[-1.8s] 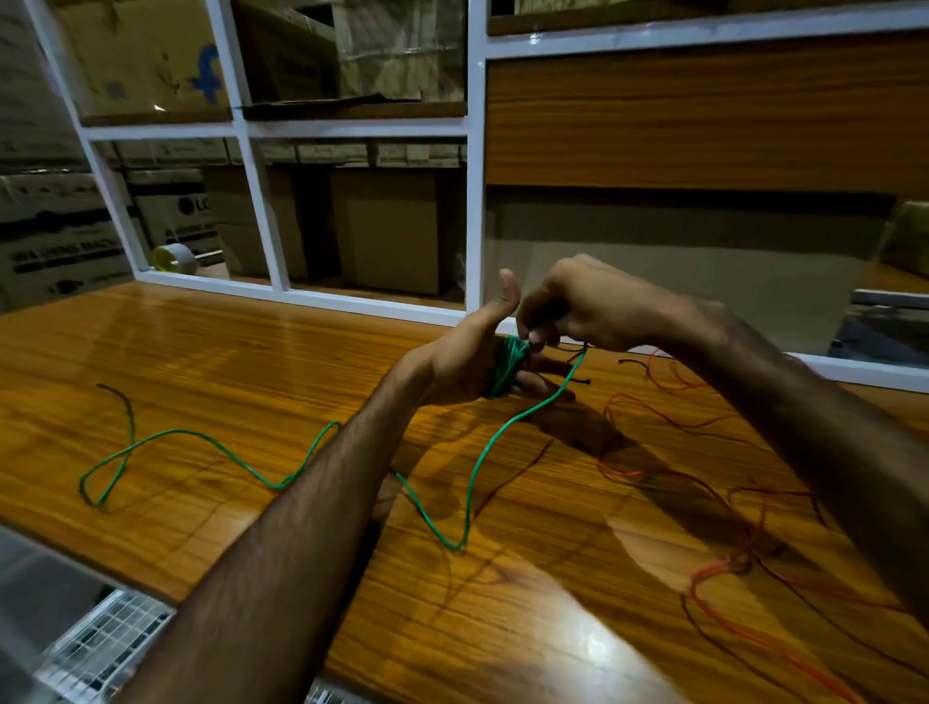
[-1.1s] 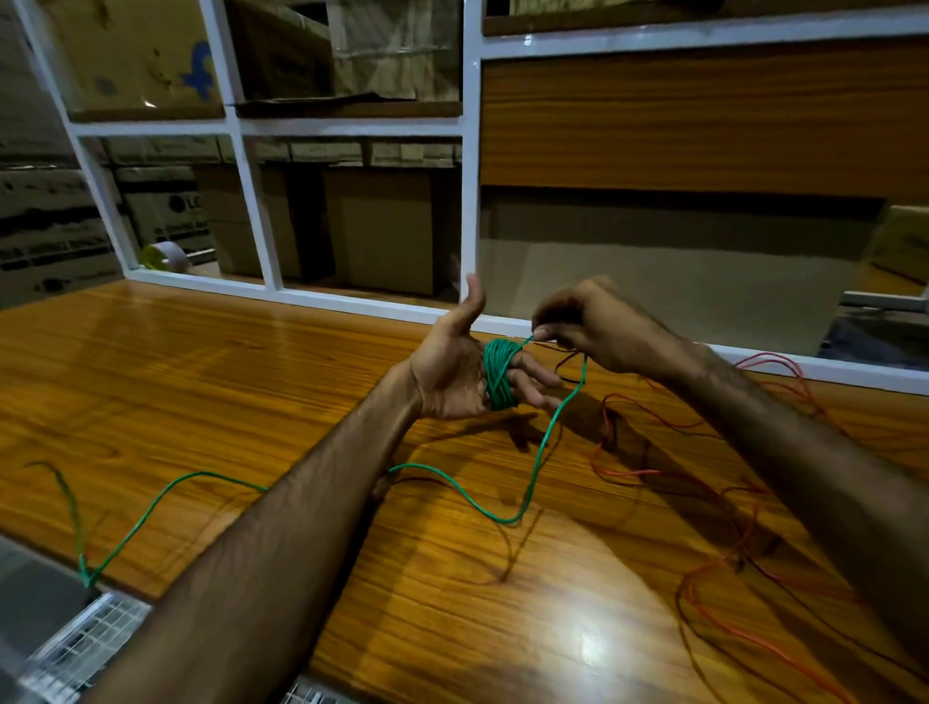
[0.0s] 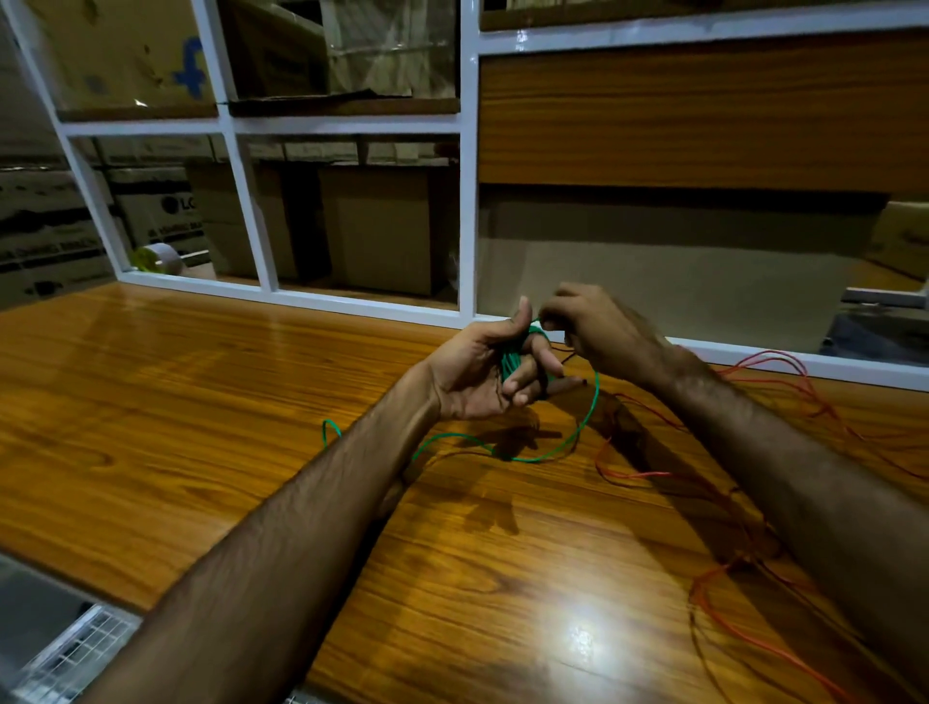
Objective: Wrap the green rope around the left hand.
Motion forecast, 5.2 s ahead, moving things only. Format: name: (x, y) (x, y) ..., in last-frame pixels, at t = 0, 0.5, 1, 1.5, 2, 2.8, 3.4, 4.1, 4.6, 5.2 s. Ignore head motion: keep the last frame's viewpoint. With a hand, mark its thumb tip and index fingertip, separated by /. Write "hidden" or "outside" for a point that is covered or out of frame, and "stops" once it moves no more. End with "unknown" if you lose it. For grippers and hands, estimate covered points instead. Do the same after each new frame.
green rope: (512, 360) (486, 312) (467, 320) (506, 357) (502, 363) (500, 328) (448, 302) (514, 358) (509, 330) (478, 309)
left hand: (537, 315)/(563, 380) (459, 257)/(513, 254) (453, 251)/(470, 274) (505, 263)/(557, 359) (517, 284)/(556, 365) (495, 266)/(556, 278) (465, 248)/(480, 273) (555, 302)/(562, 392) (540, 311)/(575, 358) (456, 255)/(481, 264)
right hand: (574, 327)/(547, 327) (541, 361)/(522, 366) (493, 338)/(495, 342) (503, 307)/(516, 297) (514, 294)/(557, 282) (532, 326)/(543, 364) (492, 314)/(499, 346) (527, 285)/(554, 289) (537, 298)/(543, 326) (514, 363)/(525, 381)

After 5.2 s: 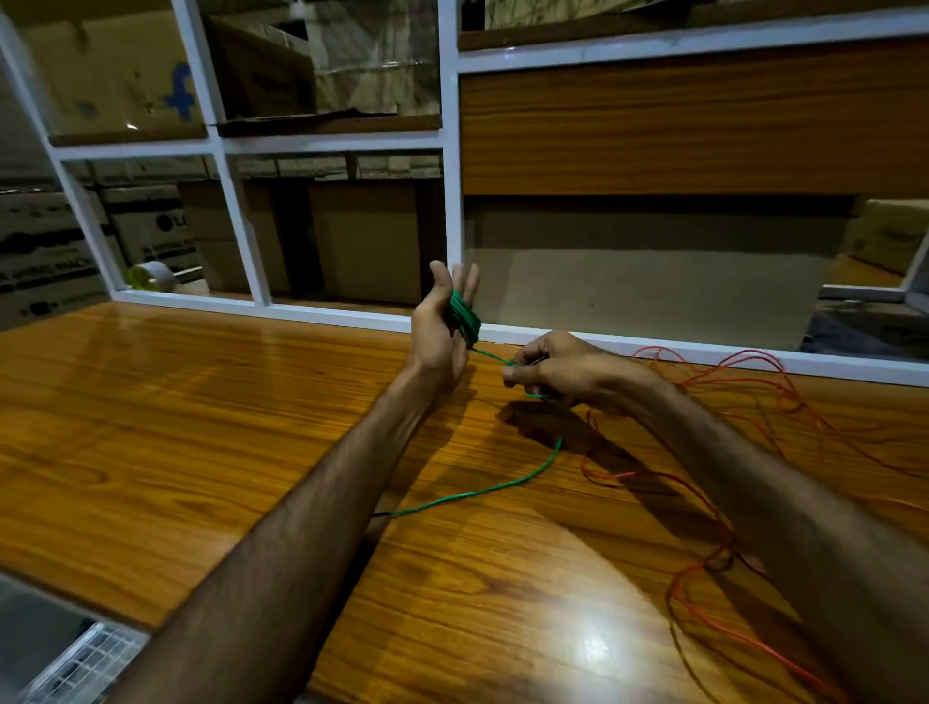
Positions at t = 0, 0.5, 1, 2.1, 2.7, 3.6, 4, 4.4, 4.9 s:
green rope: (463, 318) (463, 311) (464, 319) (488, 358) (475, 301) (479, 353) (478, 358) (504, 394) (502, 340)
left hand: (439, 267)/(465, 274) (507, 363)/(475, 269) (492, 337)/(493, 303) (505, 358)/(525, 376) (463, 257)/(551, 288) (473, 267)/(528, 339) (481, 275)/(543, 389) (549, 363)/(568, 432) (506, 292)/(572, 318)
right hand: (500, 370)/(511, 387) (528, 368)/(506, 363) (572, 322)/(545, 325) (513, 280)/(516, 279) (533, 313)/(532, 348) (484, 308)/(494, 314) (530, 299)/(542, 308) (512, 298)/(527, 298) (552, 330)/(566, 363)

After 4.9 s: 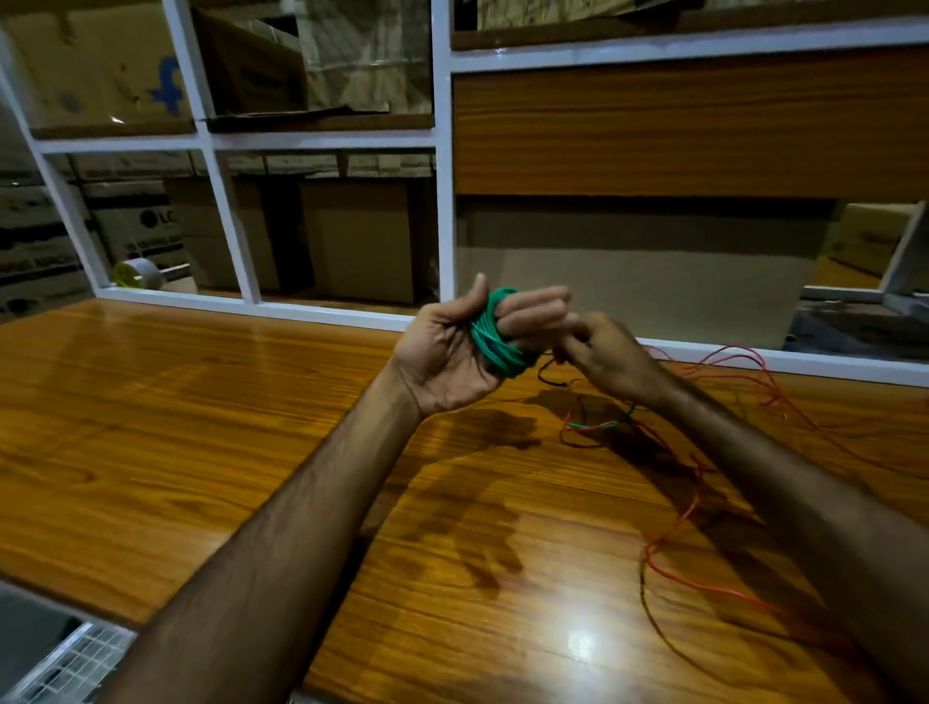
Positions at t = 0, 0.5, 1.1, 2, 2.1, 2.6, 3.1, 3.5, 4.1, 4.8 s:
green rope: (495, 338) (451, 315) (525, 382) (490, 310) (492, 312) (497, 311) (505, 317) (513, 326) (521, 333) (521, 345)
left hand: (499, 290)/(563, 316) (427, 268)/(455, 272) (521, 293)/(580, 390) (479, 272)/(553, 291) (487, 277)/(556, 295) (500, 287)/(563, 298) (513, 293)/(554, 321) (511, 306)/(566, 326) (506, 287)/(524, 320) (499, 286)/(497, 322)
right hand: (544, 328)/(558, 361) (524, 392)/(532, 417) (560, 301)/(561, 313) (537, 335)/(508, 346) (540, 333)/(508, 341) (544, 344)/(525, 339) (550, 342)/(542, 343) (555, 340)/(553, 342) (550, 337)/(548, 339) (544, 353)/(539, 353)

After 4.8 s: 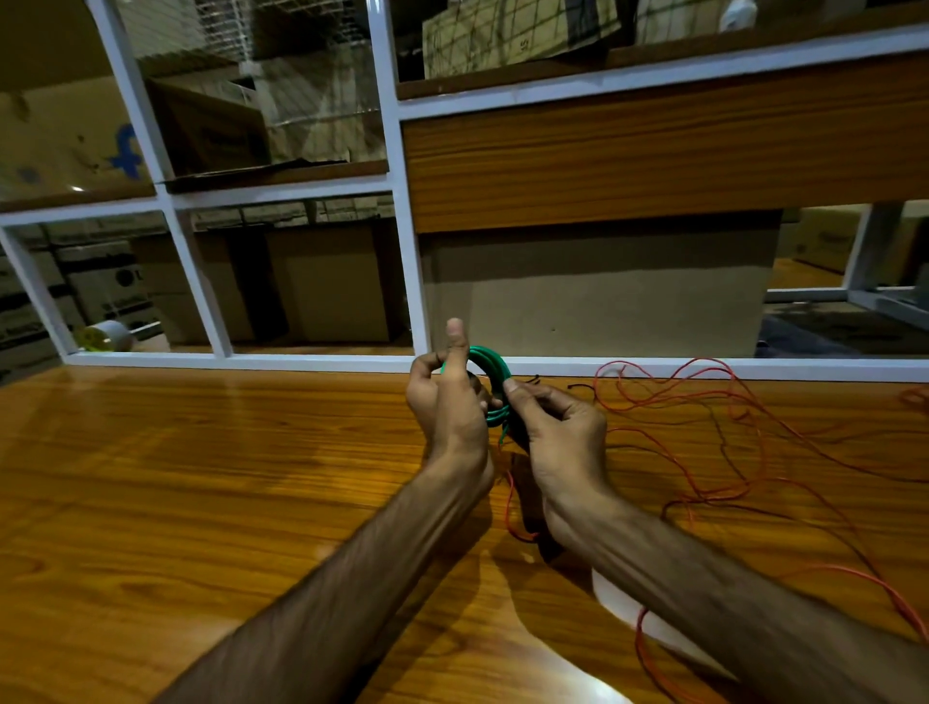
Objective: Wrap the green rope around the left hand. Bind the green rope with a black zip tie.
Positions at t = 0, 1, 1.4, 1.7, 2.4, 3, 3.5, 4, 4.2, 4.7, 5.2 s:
green rope: (485, 382) (433, 394) (420, 394) (424, 394) (431, 395) (432, 395) (423, 394) (434, 395) (437, 394) (435, 390) (445, 392)
black zip tie: hidden (492, 383) (492, 383) (492, 383) (490, 378) (470, 371) (435, 354) (425, 369) (418, 373) (416, 386) (423, 381)
left hand: (457, 325)/(460, 361) (413, 345)/(413, 366) (401, 350)/(401, 363) (406, 350)/(405, 364) (412, 351)/(409, 366) (414, 352)/(411, 365) (400, 352)/(400, 366) (410, 352)/(413, 368) (414, 355)/(416, 366) (415, 353)/(417, 363) (423, 352)/(425, 367)
right hand: (510, 388)/(505, 388) (508, 377)/(503, 381) (526, 374)/(518, 374) (534, 383)/(532, 377) (517, 378)/(515, 368) (500, 381)/(501, 376) (474, 361)/(466, 338) (458, 377)/(455, 373) (450, 380)/(447, 378) (439, 399)/(442, 389) (448, 388)/(447, 378)

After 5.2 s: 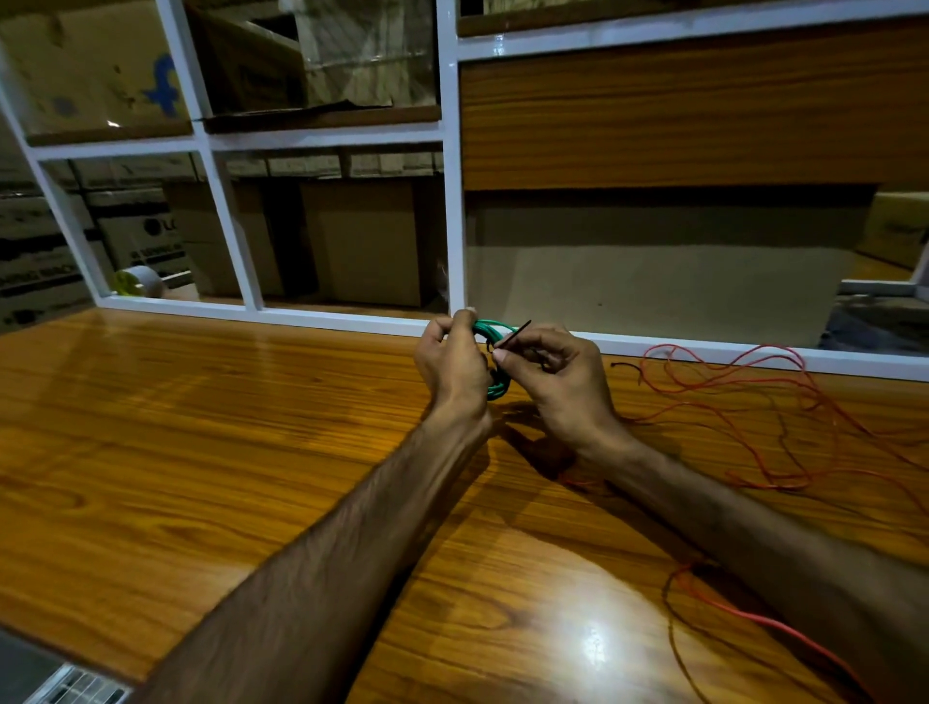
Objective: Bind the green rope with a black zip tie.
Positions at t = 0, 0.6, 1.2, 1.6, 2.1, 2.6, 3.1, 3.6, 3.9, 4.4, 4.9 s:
green rope: (492, 359) (500, 363) (504, 363) (507, 365) (510, 365) (511, 362) (506, 355) (506, 353) (501, 347) (508, 350) (525, 362)
black zip tie: (509, 338) (513, 342) (519, 334) (521, 334) (528, 325) (523, 324) (517, 317) (522, 321) (526, 333) (532, 325) (538, 322)
left hand: (472, 316)/(473, 331) (473, 323)/(484, 338) (485, 321)/(494, 337) (486, 320)/(493, 335) (485, 320)/(491, 338) (485, 319)/(491, 332) (486, 313)/(487, 323) (495, 314)/(495, 323) (506, 312)/(502, 322) (500, 313)/(503, 327) (513, 323)/(527, 339)
right hand: (499, 355)/(499, 344) (506, 358)/(506, 348) (510, 348)/(516, 338) (512, 348)/(517, 339) (518, 339)/(526, 332) (521, 333)/(524, 327) (513, 324)/(511, 322) (517, 318)/(513, 327) (521, 320)/(518, 330) (530, 319)/(520, 329) (542, 321)/(533, 325)

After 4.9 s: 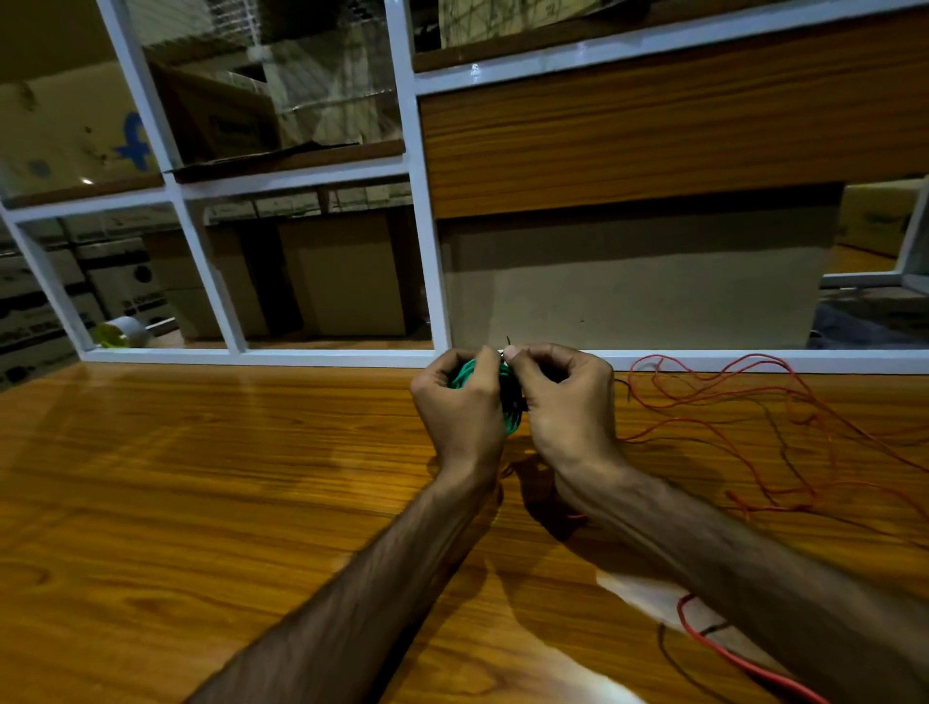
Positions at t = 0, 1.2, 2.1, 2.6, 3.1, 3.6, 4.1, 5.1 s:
green rope: (501, 392) (502, 401) (507, 406) stops
left hand: (486, 353)/(500, 369) (480, 355)/(480, 366) (486, 360)/(489, 365) (488, 362)/(494, 365) (491, 360)/(496, 365) (492, 363)/(498, 366) (496, 372)/(492, 382) (502, 363)/(502, 365)
right hand: (514, 350)/(505, 354) (501, 355)/(511, 350) (506, 357)/(499, 351) (505, 360)/(501, 353) (503, 362)/(504, 355) (500, 365)/(498, 352) (501, 369)/(503, 360) (524, 359)/(517, 360)

